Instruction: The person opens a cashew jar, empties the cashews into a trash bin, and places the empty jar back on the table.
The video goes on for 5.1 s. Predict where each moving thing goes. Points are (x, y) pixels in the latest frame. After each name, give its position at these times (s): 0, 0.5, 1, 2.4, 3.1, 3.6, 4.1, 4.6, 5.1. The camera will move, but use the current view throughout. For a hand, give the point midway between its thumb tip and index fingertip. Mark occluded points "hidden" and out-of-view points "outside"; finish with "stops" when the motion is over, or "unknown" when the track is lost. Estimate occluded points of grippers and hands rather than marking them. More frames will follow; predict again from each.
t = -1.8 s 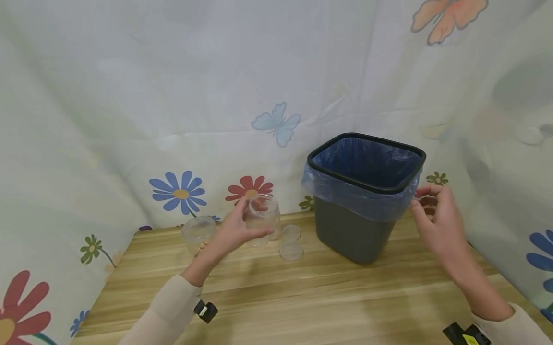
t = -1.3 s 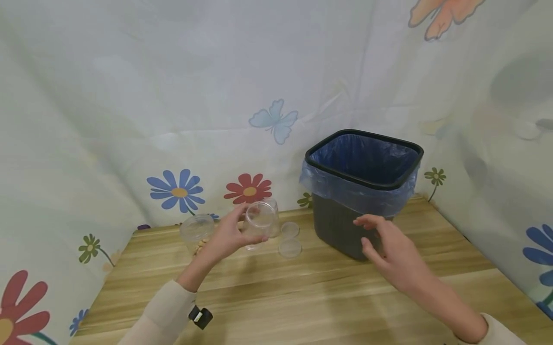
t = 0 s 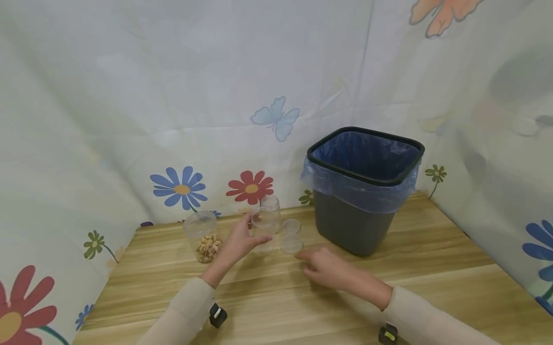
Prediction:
clear cashew jar: (204, 239) (204, 239) (204, 239) (204, 239) (209, 238) (209, 239) (212, 238) (216, 242) (222, 250)
large clear jar lid: (200, 222) (200, 222) (200, 222) (200, 222) (199, 223) (200, 224) (203, 224) (207, 230) (212, 235)
left hand: (261, 223) (262, 225) (261, 227) (192, 223) (192, 231) (199, 230) (205, 228) (210, 232) (217, 241)
right hand: (295, 258) (290, 259) (293, 257) (256, 255) (229, 245) (220, 237) (216, 232) (219, 225) (215, 230)

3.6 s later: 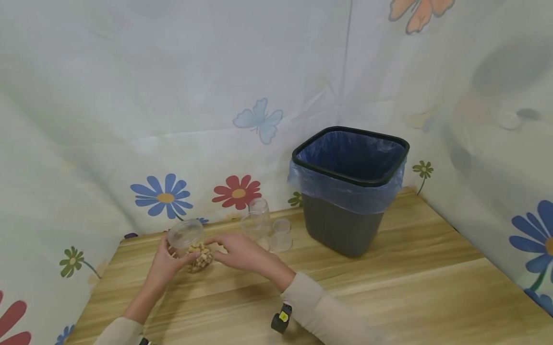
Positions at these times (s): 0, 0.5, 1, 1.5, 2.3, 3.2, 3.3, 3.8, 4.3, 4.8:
clear cashew jar: (193, 249) (196, 249) (200, 253) (208, 261) (216, 273) (217, 276) (217, 276) (220, 284) stops
large clear jar lid: (186, 233) (190, 232) (193, 239) (199, 243) (203, 250) (206, 255) stops
left hand: (185, 239) (192, 236) (196, 241) (204, 249) (211, 257) (213, 266) (215, 268) (218, 271) unknown
right hand: (206, 246) (202, 240) (205, 233) (201, 238) (191, 255) (195, 260) (196, 262) (197, 247) (203, 253) (205, 257)

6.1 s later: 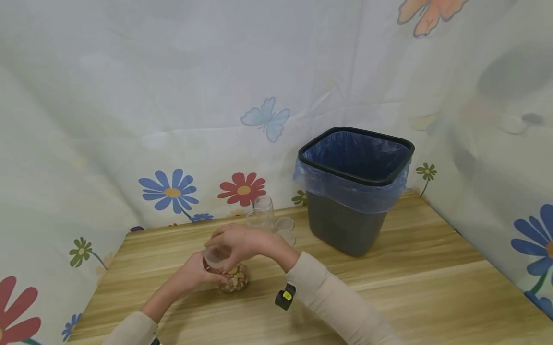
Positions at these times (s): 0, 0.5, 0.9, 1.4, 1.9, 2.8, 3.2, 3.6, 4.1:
right hand: (209, 257) (211, 257) (200, 252) (205, 249) (204, 259) (203, 256) (203, 244) (205, 251) (205, 251)

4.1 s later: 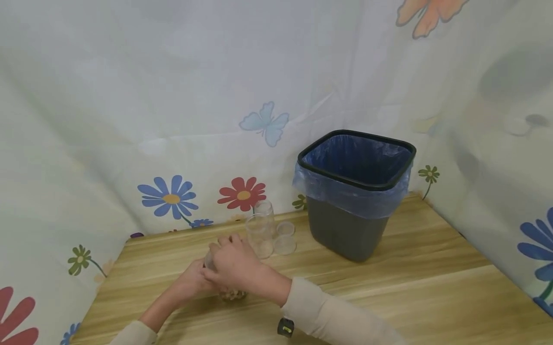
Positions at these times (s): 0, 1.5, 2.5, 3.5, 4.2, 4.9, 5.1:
clear cashew jar: (229, 288) (231, 281) (230, 277) stops
large clear jar lid: (212, 260) (219, 260) (234, 248) (269, 257) (288, 266) stops
right hand: (204, 257) (206, 264) (221, 252) (260, 264) (282, 264) (289, 265) (289, 265)

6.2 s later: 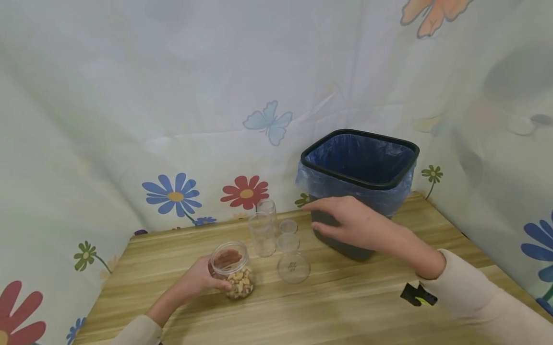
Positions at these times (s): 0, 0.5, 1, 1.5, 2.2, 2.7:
clear cashew jar: (233, 271) (233, 272) (234, 272) (234, 272) (231, 266) (232, 191)
left hand: (232, 266) (232, 266) (232, 266) (232, 266) (230, 258) (231, 196)
right hand: (303, 216) (362, 155) (406, 162) (399, 162) stops

